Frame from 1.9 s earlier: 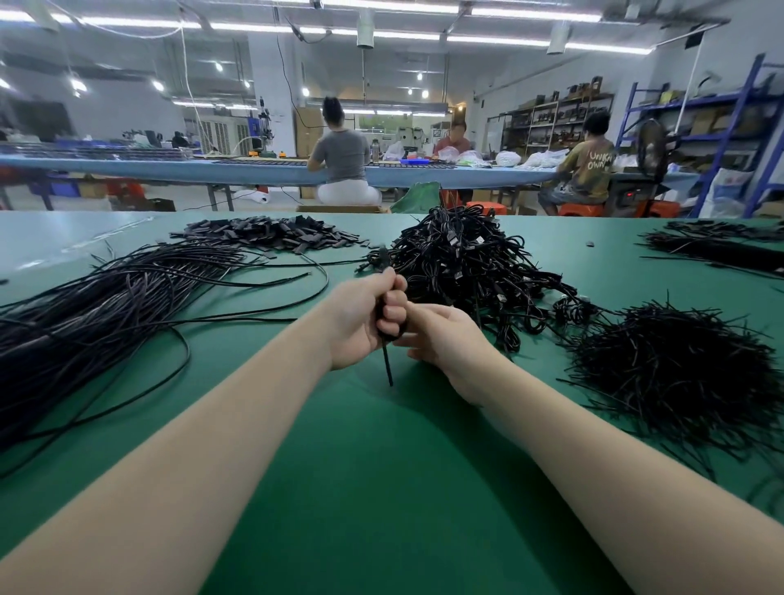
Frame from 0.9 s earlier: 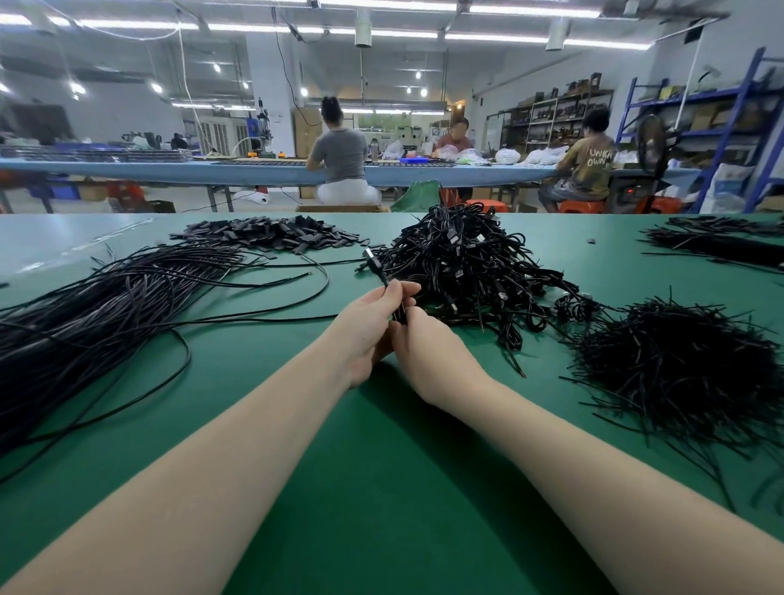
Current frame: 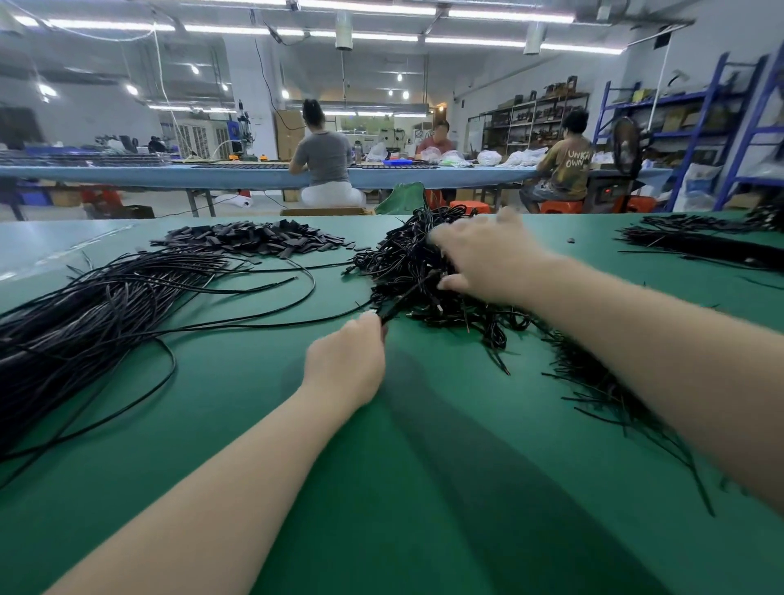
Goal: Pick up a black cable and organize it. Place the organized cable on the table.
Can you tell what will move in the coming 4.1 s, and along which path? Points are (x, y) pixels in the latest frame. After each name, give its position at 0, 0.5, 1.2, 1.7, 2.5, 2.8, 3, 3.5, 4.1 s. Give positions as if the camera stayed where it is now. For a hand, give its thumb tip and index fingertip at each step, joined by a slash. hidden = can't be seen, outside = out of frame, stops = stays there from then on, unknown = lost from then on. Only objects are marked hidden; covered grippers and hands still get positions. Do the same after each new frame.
black USB cable: (387, 312) (384, 308) (376, 305) (374, 299) (381, 317) (413, 316) (430, 321) (376, 306) (381, 335)
black twist tie: hidden (545, 378) (539, 352) (399, 282) (369, 317) (399, 305) (423, 311) (392, 307) (396, 313)
left hand: (376, 320)/(372, 337) (372, 321)/(376, 341) (372, 312)/(382, 333) (369, 308)/(375, 330) (372, 332)/(377, 319) (391, 324)/(384, 324) (412, 323)/(405, 329) (384, 301)/(382, 297) (394, 311)/(390, 332)
right hand: (428, 284)/(438, 250) (545, 385)/(551, 375) (522, 339)/(530, 344) (407, 284)/(398, 278) (374, 318)/(370, 314) (397, 300)/(400, 301) (425, 309)/(427, 310) (391, 308)/(392, 310) (410, 320)/(413, 319)

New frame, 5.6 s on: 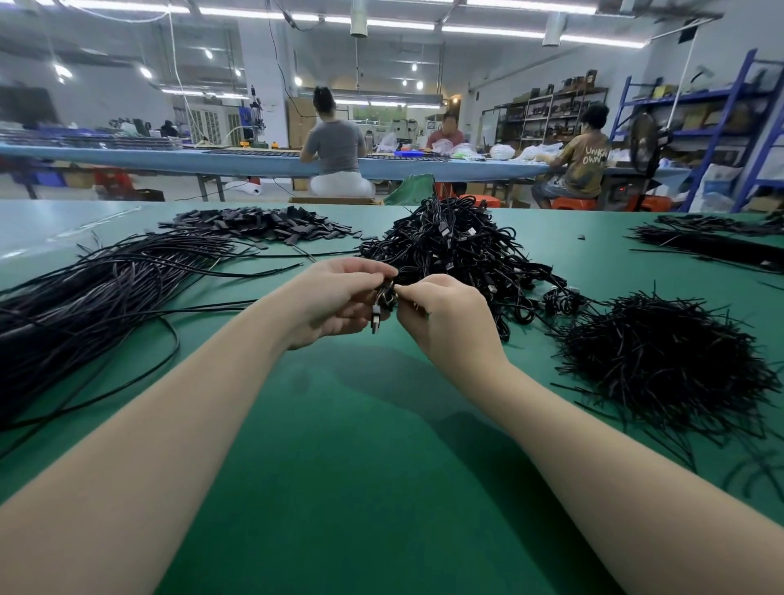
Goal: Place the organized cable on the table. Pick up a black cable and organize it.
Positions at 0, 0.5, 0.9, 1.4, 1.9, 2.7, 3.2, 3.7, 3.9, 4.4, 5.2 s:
black USB cable: (385, 298) (384, 288) (377, 290) (385, 302) (384, 264) hidden hidden hidden hidden hidden hidden
black USB cable: hidden hidden hidden hidden hidden hidden hidden (120, 403) (335, 317) (436, 264) (338, 277)
black twist tie: (393, 290) (398, 287) (391, 291) (400, 289) (386, 253) hidden hidden hidden hidden hidden hidden
left hand: (383, 281)/(395, 275) (399, 282)/(394, 287) (382, 285)/(402, 284) (397, 281)/(394, 283) (364, 316)/(378, 315) (117, 297)/(117, 294) unknown
right hand: (404, 296)/(398, 290) (405, 289)/(397, 291) (404, 297)/(399, 296) (408, 292)/(403, 294) (397, 259)/(394, 250) (374, 338)/(375, 336) (376, 336)/(374, 334) (372, 294)/(402, 238) (390, 274)/(397, 232) (513, 260)/(495, 267) (374, 315)/(373, 334)

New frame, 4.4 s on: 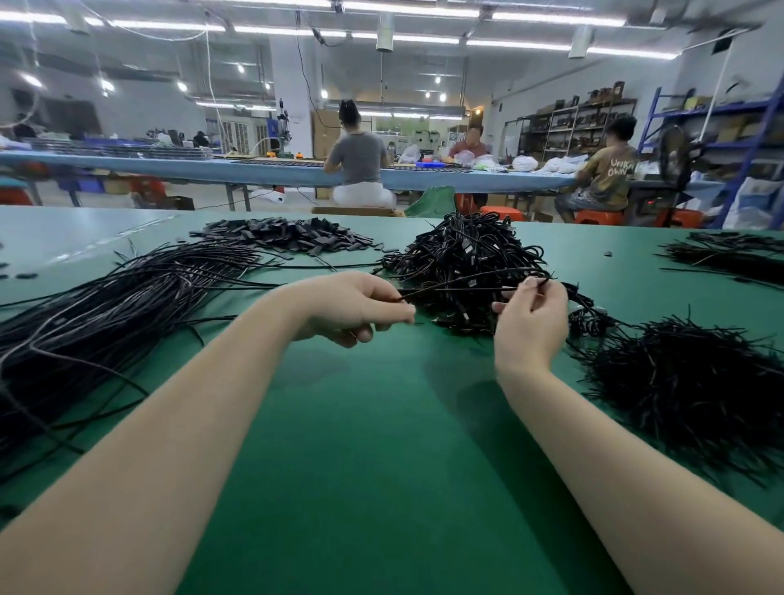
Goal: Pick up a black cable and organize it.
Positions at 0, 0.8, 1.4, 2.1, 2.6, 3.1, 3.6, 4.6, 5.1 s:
black USB cable: (459, 282) (362, 295) (408, 268) (385, 282) (375, 251) (369, 251) (414, 306) (418, 307) (436, 331)
left hand: (417, 310)/(410, 327) (326, 151)/(308, 168) (399, 248)/(413, 283) (403, 248)/(415, 282) (392, 194)/(398, 236) (368, 200)/(388, 209) (410, 261)/(425, 280) (416, 286)/(439, 296) (423, 336)/(423, 322)
right hand: (539, 280)/(520, 287) (395, 332)/(394, 350) (434, 260)/(409, 281) (422, 255)/(406, 284) (426, 277)/(427, 315) (396, 300)/(384, 328) (424, 298)/(412, 304) (426, 318)/(431, 327) (429, 332)/(438, 349)

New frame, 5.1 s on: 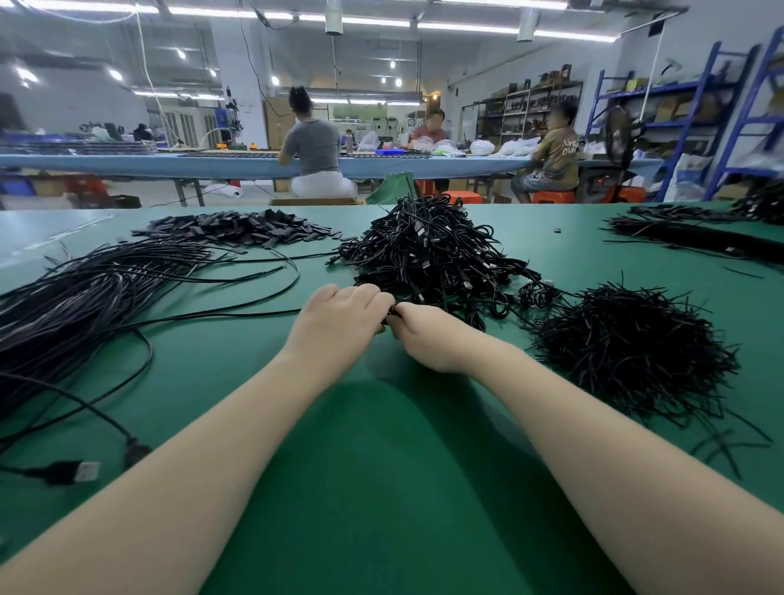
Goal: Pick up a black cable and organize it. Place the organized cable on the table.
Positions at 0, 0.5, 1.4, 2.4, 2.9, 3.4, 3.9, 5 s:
black USB cable: (391, 314) (359, 294) (364, 299) (367, 301) (372, 302) (408, 319) (370, 282) (377, 310)
black twist tie: hidden hidden hidden (501, 363) (373, 295) (389, 311) (376, 282) (383, 299)
left hand: (378, 320)/(378, 307) (356, 301)/(344, 325) (360, 307)/(350, 333) (364, 308)/(350, 334) (375, 308)/(363, 329) (399, 319)/(384, 320) (369, 281)/(367, 306) (379, 294)/(374, 316)
right hand: (384, 315)/(393, 332) (491, 349)/(504, 325) (521, 373)/(532, 375) (483, 360)/(496, 360) (375, 297)/(374, 291) (385, 303)/(389, 303) (371, 285)/(368, 286) (394, 301)/(399, 307)

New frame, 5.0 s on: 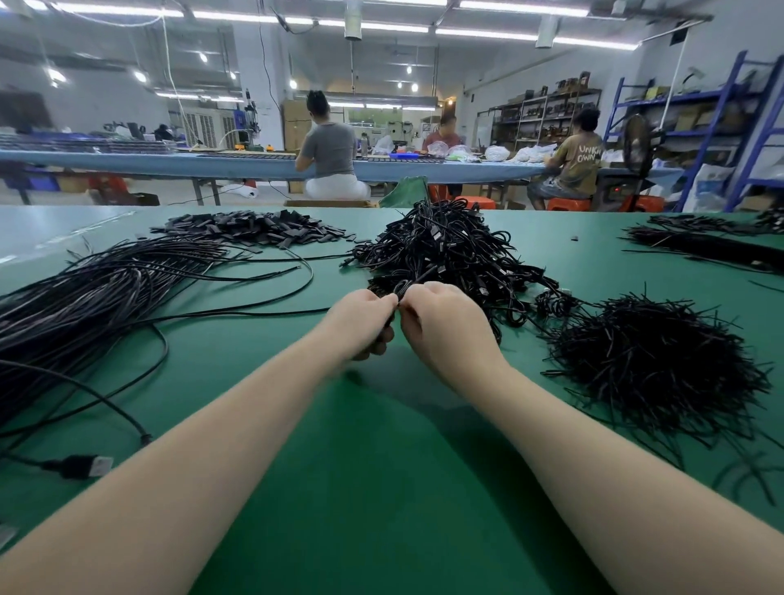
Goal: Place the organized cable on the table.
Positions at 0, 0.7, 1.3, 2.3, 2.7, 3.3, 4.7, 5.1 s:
black USB cable: (392, 313) (388, 301) (388, 303) (386, 295) (394, 295) (369, 293) hidden hidden
black twist tie: (399, 302) (397, 301) (395, 294) (396, 286) (405, 290) (386, 293) hidden hidden
left hand: (395, 297)/(390, 319) (374, 296)/(412, 279) (393, 275)/(381, 300) (399, 271)/(392, 263) (398, 293)/(412, 285) (393, 293)/(394, 293) (28, 453)/(10, 452) outside
right hand: (410, 304)/(414, 311) (401, 301)/(396, 307) (404, 292)/(398, 301) (402, 280)/(401, 289) (415, 284)/(411, 290) (408, 284)/(405, 297) (386, 344)/(374, 343) (387, 344)/(374, 343)

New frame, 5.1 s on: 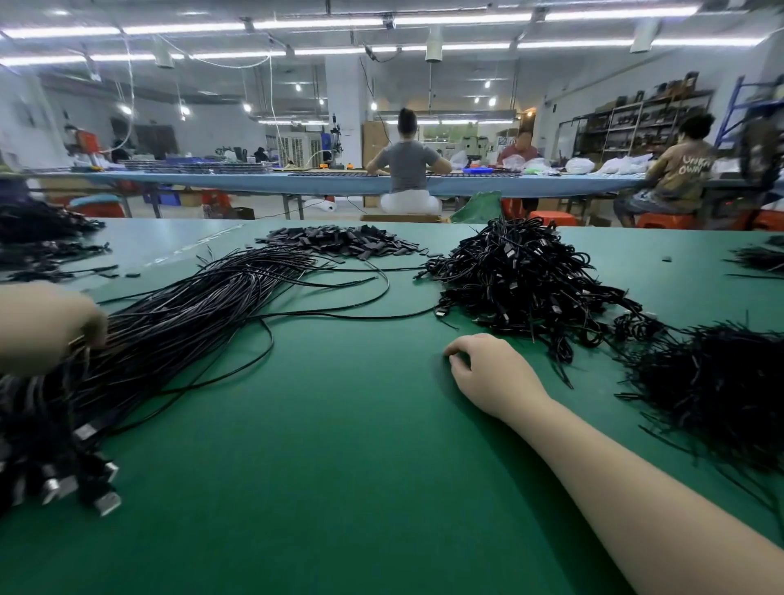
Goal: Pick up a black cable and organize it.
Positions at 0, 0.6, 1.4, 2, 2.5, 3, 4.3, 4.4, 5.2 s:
black USB cable: (83, 362) (306, 252) (479, 269) (440, 258) (414, 301) (431, 238) (457, 255) (465, 274) (476, 315)
left hand: (50, 389)/(90, 362) (431, 133)/(474, 128) (450, 246)/(436, 258) (448, 199)/(462, 210) (450, 287)/(451, 330) (439, 183)/(437, 205) (452, 210)/(455, 213) (466, 232)/(466, 238) (478, 281)/(492, 290)
right hand: (456, 352)/(444, 351) (462, 324)/(482, 281) (506, 296)/(496, 299) (451, 310)/(441, 318) (476, 275)/(489, 318) (450, 299)/(448, 332) (466, 310)/(447, 318) (481, 290)/(462, 299) (455, 316)/(458, 333)

